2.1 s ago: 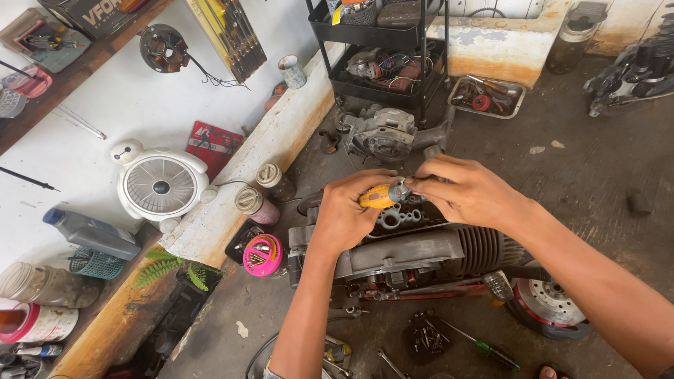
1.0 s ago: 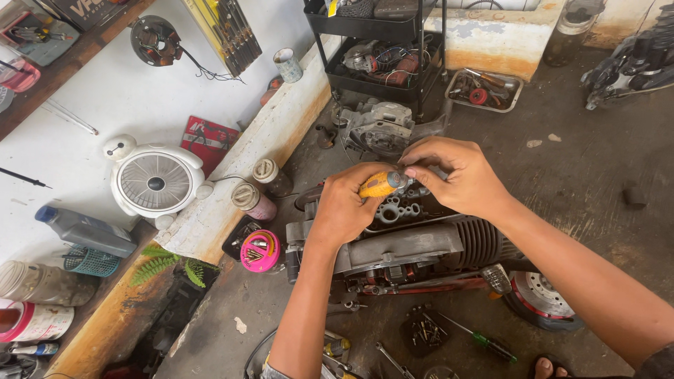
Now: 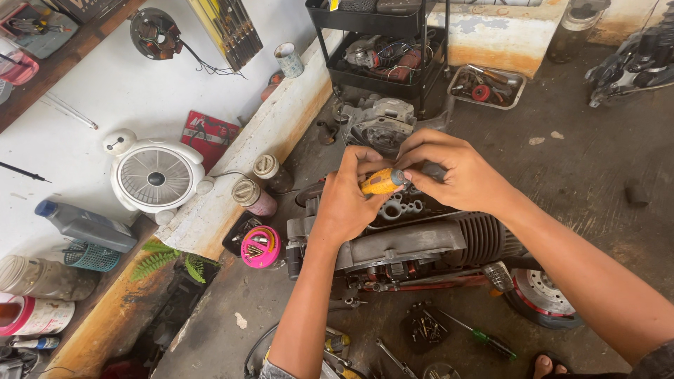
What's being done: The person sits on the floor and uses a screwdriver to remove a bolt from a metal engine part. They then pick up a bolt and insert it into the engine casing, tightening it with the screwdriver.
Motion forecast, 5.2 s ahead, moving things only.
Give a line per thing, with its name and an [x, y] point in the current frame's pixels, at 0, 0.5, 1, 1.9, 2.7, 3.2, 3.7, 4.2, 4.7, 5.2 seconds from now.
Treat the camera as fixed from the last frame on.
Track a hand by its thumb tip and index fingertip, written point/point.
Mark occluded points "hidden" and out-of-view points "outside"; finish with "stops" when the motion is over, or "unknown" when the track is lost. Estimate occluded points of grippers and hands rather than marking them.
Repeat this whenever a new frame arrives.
yellow-handled screwdriver: [382, 182] [382, 182] [383, 182] [382, 182] [380, 183] [372, 178] [376, 179] [375, 180] [373, 180] [353, 122]
left hand: [397, 188]/[379, 161] [399, 188]/[379, 161] [396, 186]/[378, 161] [397, 189]/[377, 161] [397, 188]/[377, 162] [372, 176]/[376, 160] [389, 180]/[391, 168] [378, 174]/[386, 161] [374, 174]/[383, 163] [352, 143]/[362, 132]
right hand: [405, 171]/[399, 169] [408, 172]/[398, 169] [408, 169]/[397, 170] [406, 168]/[397, 169] [405, 171]/[396, 169] [404, 179]/[394, 168] [414, 182]/[396, 166] [413, 182]/[394, 162] [406, 173]/[393, 167] [405, 166]/[393, 150]

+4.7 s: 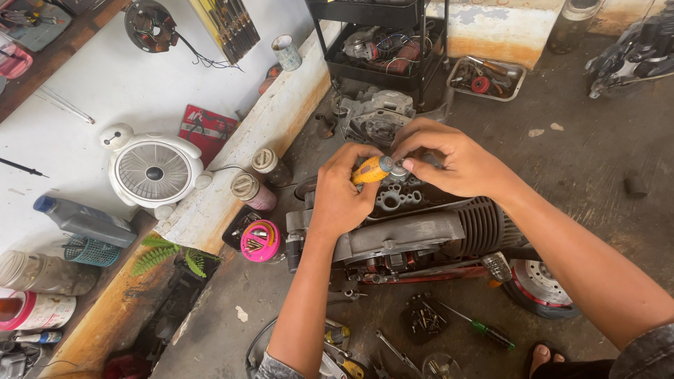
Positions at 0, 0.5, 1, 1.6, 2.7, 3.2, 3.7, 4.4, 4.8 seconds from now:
yellow-handled screwdriver: [372, 171] [351, 111] [413, 62] [408, 80] [417, 87] [420, 96] [416, 89] [418, 98] [415, 90]
left hand: [373, 165]/[382, 154] [351, 133]/[361, 122] [428, 102]/[416, 72] [423, 121]/[403, 89] [426, 129]/[404, 90] [421, 127]/[406, 95] [410, 120]/[409, 104] [425, 134]/[410, 100] [411, 118]/[417, 106]
right hand: [406, 164]/[392, 158] [404, 156]/[392, 140] [417, 146]/[406, 136] [404, 138]/[401, 143] [405, 147]/[413, 153] [407, 153]/[405, 151] [402, 153]/[402, 154] [404, 146]/[407, 154] [401, 152]/[402, 154]

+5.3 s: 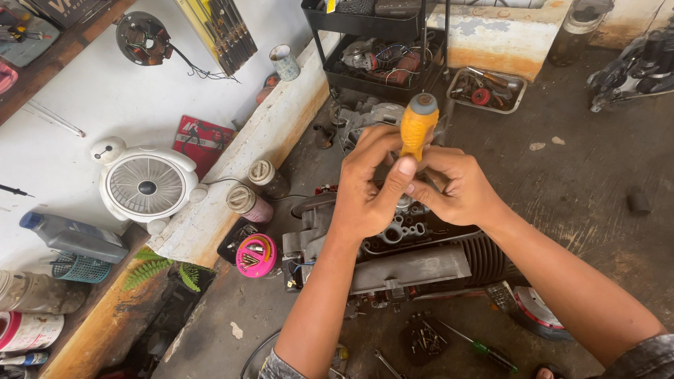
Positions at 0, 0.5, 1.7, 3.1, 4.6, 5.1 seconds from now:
yellow-handled screwdriver: [418, 124] [416, 123] [417, 129] [422, 131] [399, 134] [411, 134]
left hand: [413, 158]/[425, 143] [414, 152]/[430, 145] [433, 172]/[413, 145] [433, 166]/[424, 139] [423, 134]/[424, 123] [434, 164]/[409, 143]

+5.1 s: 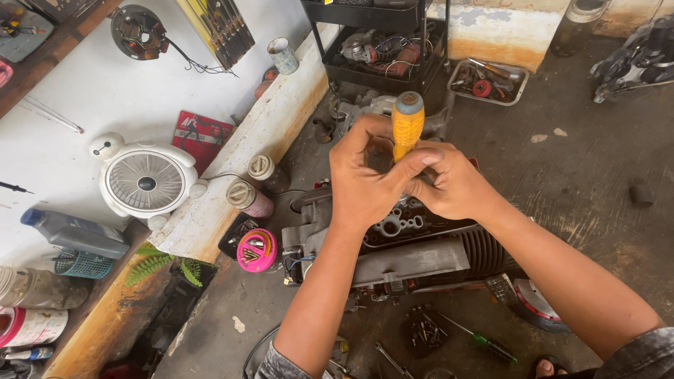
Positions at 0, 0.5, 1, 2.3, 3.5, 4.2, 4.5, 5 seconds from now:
yellow-handled screwdriver: [408, 124] [415, 120] [406, 115] [416, 119] [402, 121] [419, 119] [418, 108] [418, 109]
left hand: [430, 155]/[406, 134] [421, 148]/[420, 138] [421, 150]/[413, 133] [400, 153]/[418, 153] [385, 154]/[410, 154] [401, 153]/[429, 158] [411, 152]/[397, 154] [409, 150]/[414, 149]
right hand: [395, 175]/[401, 185] [396, 176]/[397, 179] [428, 166]/[391, 111] [413, 147]/[393, 134] [394, 149]/[392, 135] [431, 143]/[413, 68] [421, 136]/[406, 57] [417, 134]/[396, 110]

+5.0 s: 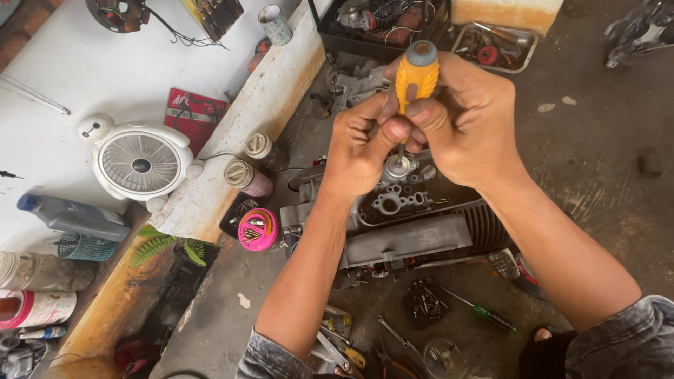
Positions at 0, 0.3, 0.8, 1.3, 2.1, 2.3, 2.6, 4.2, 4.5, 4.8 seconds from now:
yellow-handled screwdriver: [416, 77] [411, 81] [493, 53] [472, 68] [459, 84] [436, 106] [419, 153] [500, 332] [463, 358] [465, 365]
grey scooter engine: [403, 226] [402, 228] [405, 225] [404, 223] [404, 225] [403, 226] [402, 226] [363, 309] stops
left hand: [406, 124]/[412, 123] [394, 125]/[392, 140] [415, 176]/[410, 148] [411, 172]/[396, 155] [403, 202]/[400, 149] [400, 213]/[398, 153] [405, 208]/[394, 152] outside outside [430, 367]/[422, 363]
right hand: [414, 105]/[391, 79] [401, 106]/[389, 78] [491, 86]/[467, 21] [468, 91]/[449, 38] [452, 106]/[441, 60] [431, 130]/[419, 99] [415, 173]/[410, 143] [489, 360]/[479, 332] [465, 374]/[459, 348] outside/[448, 349]

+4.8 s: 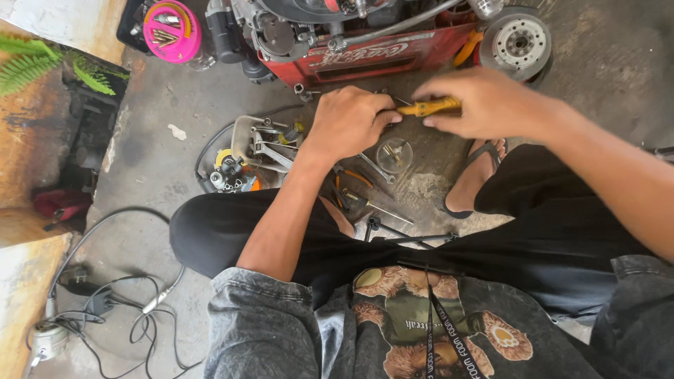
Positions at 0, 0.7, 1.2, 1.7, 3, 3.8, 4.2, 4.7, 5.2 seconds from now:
yellow-handled screwdriver: [434, 106] [422, 104] [401, 111] [396, 115] [394, 81] [385, 104] [385, 101] [402, 87] [462, 74]
small metal bolt: hidden hidden hidden hidden hidden hidden hidden [392, 106] [426, 86]
small bunch of metal bolts: hidden hidden hidden hidden hidden hidden hidden [381, 110] [403, 103]
left hand: [397, 114]/[388, 115] [368, 98]/[370, 95] [360, 98]/[362, 96] [357, 99]/[358, 97] [377, 106]/[380, 83] [371, 98]/[360, 91] [372, 87]/[367, 84] [379, 96]/[386, 97] [409, 112]/[405, 86]
right hand: [431, 124]/[417, 96] [416, 114]/[424, 107] [398, 118]/[400, 110] [394, 121]/[398, 113] [385, 98]/[395, 99] [387, 108]/[386, 104] [384, 103]/[388, 100] [389, 95]/[389, 97] [429, 88]/[426, 78]

